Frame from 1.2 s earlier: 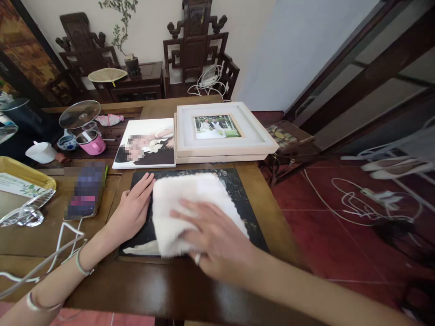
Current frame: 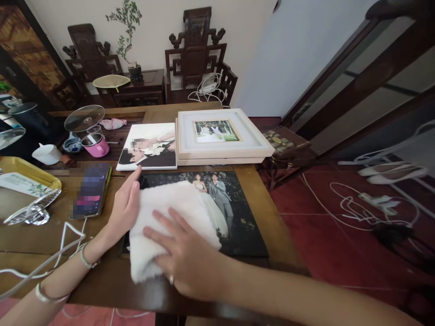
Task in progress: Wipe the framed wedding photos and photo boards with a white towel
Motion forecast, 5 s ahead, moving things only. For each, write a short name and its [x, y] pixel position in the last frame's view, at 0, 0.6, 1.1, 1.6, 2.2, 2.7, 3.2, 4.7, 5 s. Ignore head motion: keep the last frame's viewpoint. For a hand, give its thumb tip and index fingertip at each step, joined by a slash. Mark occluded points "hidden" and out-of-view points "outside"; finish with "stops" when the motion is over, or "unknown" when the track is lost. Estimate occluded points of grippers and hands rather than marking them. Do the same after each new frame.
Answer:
white towel: [170, 226] [206, 193] [180, 181] [242, 234] [237, 197] [229, 199] [223, 256] [200, 245] [195, 184]
left hand: [137, 183]/[142, 168] [160, 199]/[164, 187] [160, 199]/[164, 189] [161, 198]/[162, 183] [159, 199]/[162, 183] [159, 200]/[162, 184] [158, 200]/[162, 184] [153, 197]/[162, 184] [153, 198]/[161, 184]
right hand: [165, 268]/[157, 261] [191, 197]/[187, 201] [168, 174]/[160, 176] [249, 273]/[250, 285] [238, 222]/[230, 228] [230, 221]/[222, 224] [233, 305]/[226, 307] [195, 292]/[193, 291] [184, 205]/[175, 202]

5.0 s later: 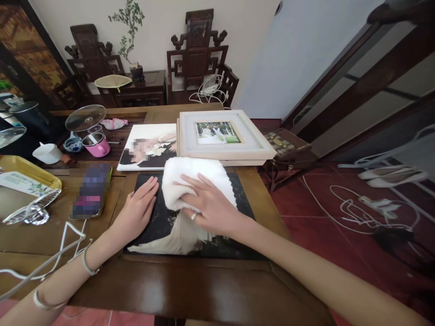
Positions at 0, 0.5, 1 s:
white towel: [197, 185] [197, 248] [182, 202]
left hand: [154, 198]/[163, 184] [154, 197]/[163, 184] [139, 185]/[147, 171]
right hand: [186, 206]/[176, 203] [193, 301]/[185, 291] [168, 234]/[159, 228]

